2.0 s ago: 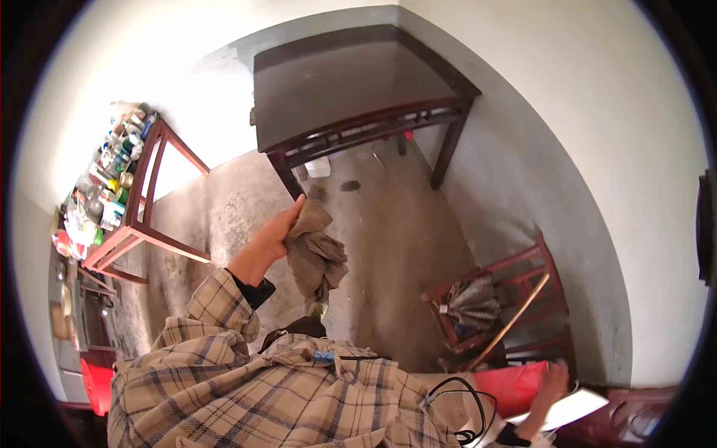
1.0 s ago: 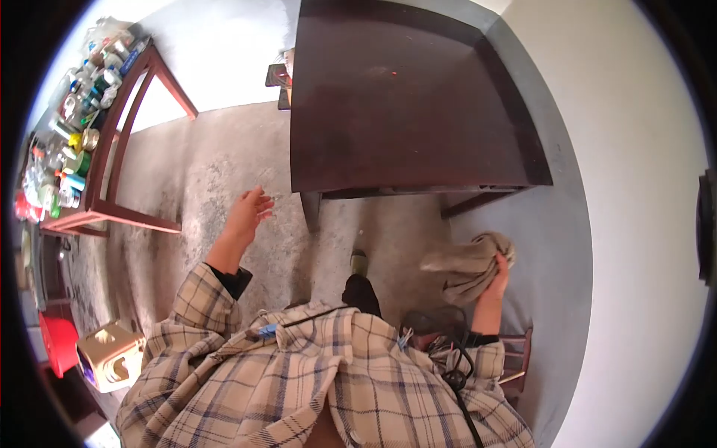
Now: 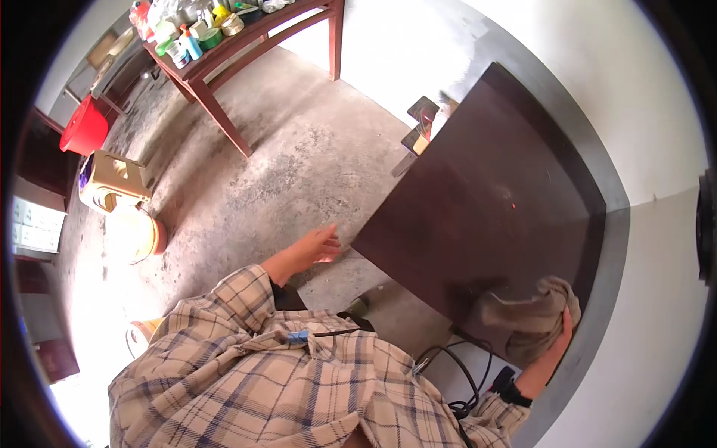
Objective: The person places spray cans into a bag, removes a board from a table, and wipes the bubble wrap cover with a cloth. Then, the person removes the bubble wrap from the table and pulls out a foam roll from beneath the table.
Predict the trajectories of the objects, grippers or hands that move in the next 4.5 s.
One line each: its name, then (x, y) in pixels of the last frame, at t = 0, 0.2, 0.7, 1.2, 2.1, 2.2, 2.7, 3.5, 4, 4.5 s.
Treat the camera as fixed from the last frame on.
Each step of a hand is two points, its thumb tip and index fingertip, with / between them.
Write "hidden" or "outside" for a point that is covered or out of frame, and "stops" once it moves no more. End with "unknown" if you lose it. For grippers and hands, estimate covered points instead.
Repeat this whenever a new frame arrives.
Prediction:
gray-brown cloth: (534, 317) (490, 265) (483, 236) stops
long white foam roll in bubble wrap: (440, 120) (440, 120) (440, 120) (440, 120) (447, 120) (446, 115) (440, 111) (429, 104) (425, 98) (405, 91)
left hand: (332, 222)/(337, 234) (279, 219)/(286, 230) (220, 161)/(225, 168) (265, 103)/(265, 111) (351, 60)/(348, 66) (357, 63)/(354, 69) (436, 92)/(433, 102) (418, 110)/(418, 121) (405, 104)/(403, 113) (372, 85)/(374, 105)
right hand: (568, 309)/(561, 295) (533, 265)/(540, 269) (374, 144)/(382, 146) (437, 136)/(426, 150) (437, 137)/(436, 138) (436, 131)/(435, 132) (424, 130)/(426, 135) (424, 132)/(424, 144) (419, 133)/(411, 134) (382, 112)/(380, 122)

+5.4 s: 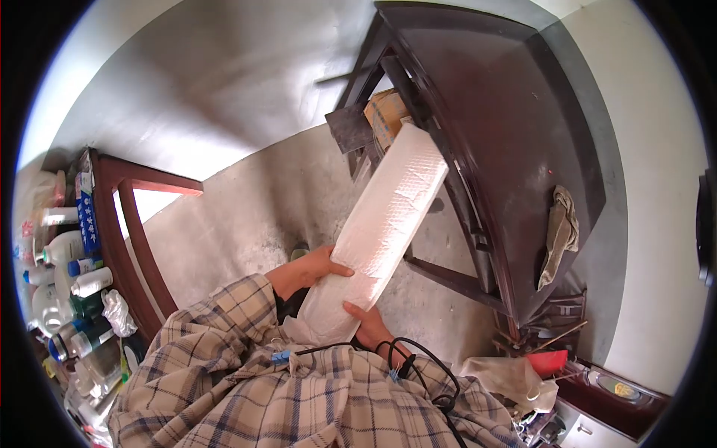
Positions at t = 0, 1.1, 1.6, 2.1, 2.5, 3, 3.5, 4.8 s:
long white foam roll in bubble wrap: (375, 230) (369, 292) (481, 339) (520, 395) (511, 423) (500, 443) outside (448, 435)
left hand: (353, 272)/(357, 254) (368, 329)/(372, 314) (468, 354)/(469, 334) (507, 390)/(506, 386) (479, 359)/(476, 355) (499, 359)/(497, 355) (494, 365)/(493, 361) (474, 380)/(474, 378)
right hand: (346, 302)/(346, 287) (401, 386)/(404, 362) (429, 401)/(446, 380) (479, 425)/(484, 416) (490, 434)/(489, 430) (490, 443)/(487, 441) (441, 446)/(438, 442) (450, 432)/(448, 429)

